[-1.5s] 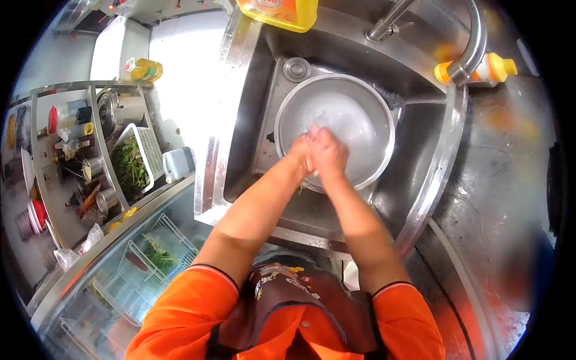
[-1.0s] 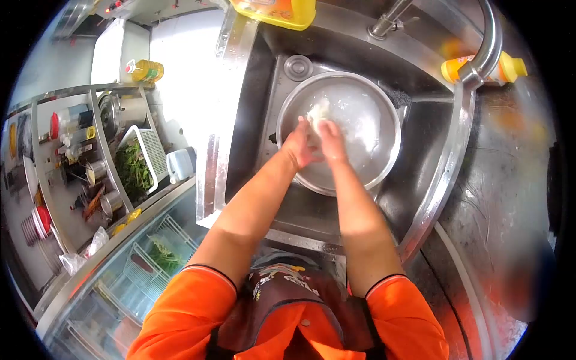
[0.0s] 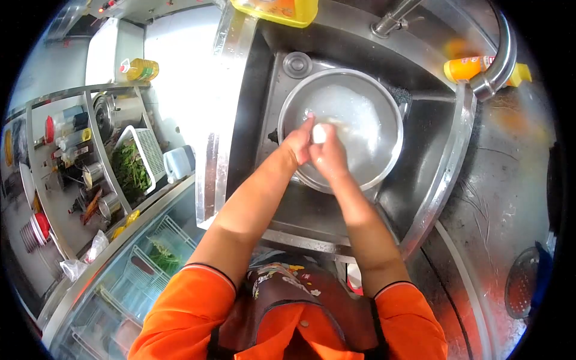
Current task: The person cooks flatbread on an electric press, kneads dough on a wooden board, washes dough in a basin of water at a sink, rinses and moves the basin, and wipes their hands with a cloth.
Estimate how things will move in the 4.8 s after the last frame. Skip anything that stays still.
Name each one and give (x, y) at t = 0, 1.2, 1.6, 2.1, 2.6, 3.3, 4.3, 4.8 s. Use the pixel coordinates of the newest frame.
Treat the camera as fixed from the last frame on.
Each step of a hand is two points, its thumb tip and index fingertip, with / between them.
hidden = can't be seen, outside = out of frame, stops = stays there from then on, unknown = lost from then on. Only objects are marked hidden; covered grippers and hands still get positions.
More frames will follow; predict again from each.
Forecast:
stainless steel basin: (340, 130) (340, 130) (340, 130) (340, 130) (340, 130) (344, 132) (363, 136) (347, 136)
white cloth: (320, 133) (334, 149) (333, 117) (341, 147) (320, 182) (378, 183) (478, 148) (406, 27)
left hand: (313, 115)/(323, 121) (329, 125)/(337, 138) (315, 118)/(317, 124) (335, 133)/(356, 143) (343, 193)/(350, 185) (299, 165)/(308, 158) (321, 127)/(333, 143) (311, 123)/(322, 149)
right hand: (315, 143)/(321, 130) (340, 121)/(339, 128) (335, 126)/(337, 123) (354, 140)/(353, 123) (346, 164)/(335, 145) (366, 183)/(361, 186) (473, 157)/(482, 128) (420, 30)/(413, 21)

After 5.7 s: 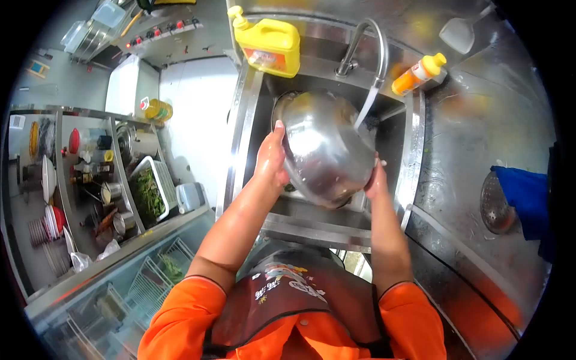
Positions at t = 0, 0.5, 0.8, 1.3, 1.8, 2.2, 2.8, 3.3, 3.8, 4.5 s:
stainless steel basin: (324, 148) (326, 159) (314, 151) (335, 158) (320, 143) (317, 148) (289, 148) (283, 164) (248, 195) (192, 204)
white cloth: (382, 163) (330, 124) (367, 162) (354, 107) (349, 164) (368, 112) (358, 75) (366, 125) (368, 135) (345, 161)
left hand: (280, 123)/(298, 127) (297, 130)/(311, 131) (275, 127)/(289, 129) (311, 145)/(318, 154) (285, 128)/(300, 130) (297, 143)/(303, 148) (266, 206)/(260, 190) (264, 229)/(257, 212) (233, 258)/(226, 239) (208, 261)/(200, 244)
right hand: (377, 154)/(364, 152) (320, 127)/(321, 104) (352, 157)/(358, 139) (355, 98)/(345, 103) (325, 188)/(325, 163) (369, 95)/(368, 97) (371, 62)/(364, 61) (379, 126)/(369, 104) (390, 121)/(379, 120) (362, 149)/(342, 143)

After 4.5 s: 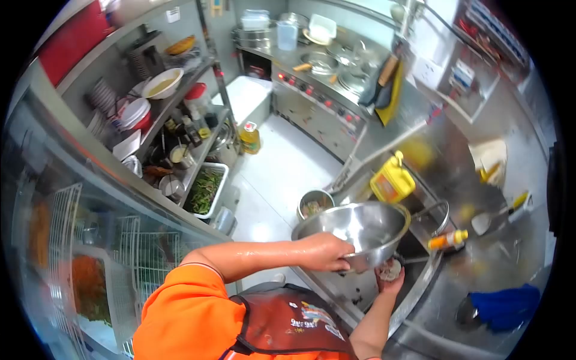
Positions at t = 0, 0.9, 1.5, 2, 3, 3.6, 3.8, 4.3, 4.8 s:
stainless steel basin: (354, 236) (350, 234) (315, 199) (268, 184) (248, 180) (258, 150) (255, 136) (249, 75) (266, 10)
white cloth: (390, 269) (387, 268) (384, 268) (395, 279) (374, 305) (366, 232) (344, 193) (320, 146) hidden
left hand: (347, 269)/(343, 258) (327, 265)/(323, 254) (299, 219)/(298, 208) (267, 188)/(264, 182) (251, 174)/(249, 175) (259, 145)/(260, 145) (258, 132)/(258, 131) (248, 71)/(251, 71) (259, 16)/(261, 14)
right hand: (403, 266)/(394, 258) (412, 257)/(405, 261) (405, 263)/(394, 269) (408, 284)/(407, 281) (396, 298)/(391, 299) (366, 230)/(366, 233) (353, 193)/(355, 196) (330, 135)/(328, 143) (323, 117)/(321, 125)

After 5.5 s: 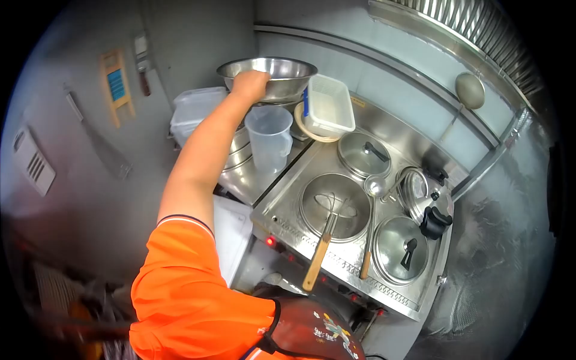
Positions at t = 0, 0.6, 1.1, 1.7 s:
left hand: (261, 88)/(264, 82) (274, 79)/(274, 79) (358, 147)/(364, 144) outside
right hand: (361, 334)/(354, 334) (336, 343)/(329, 346) outside unknown

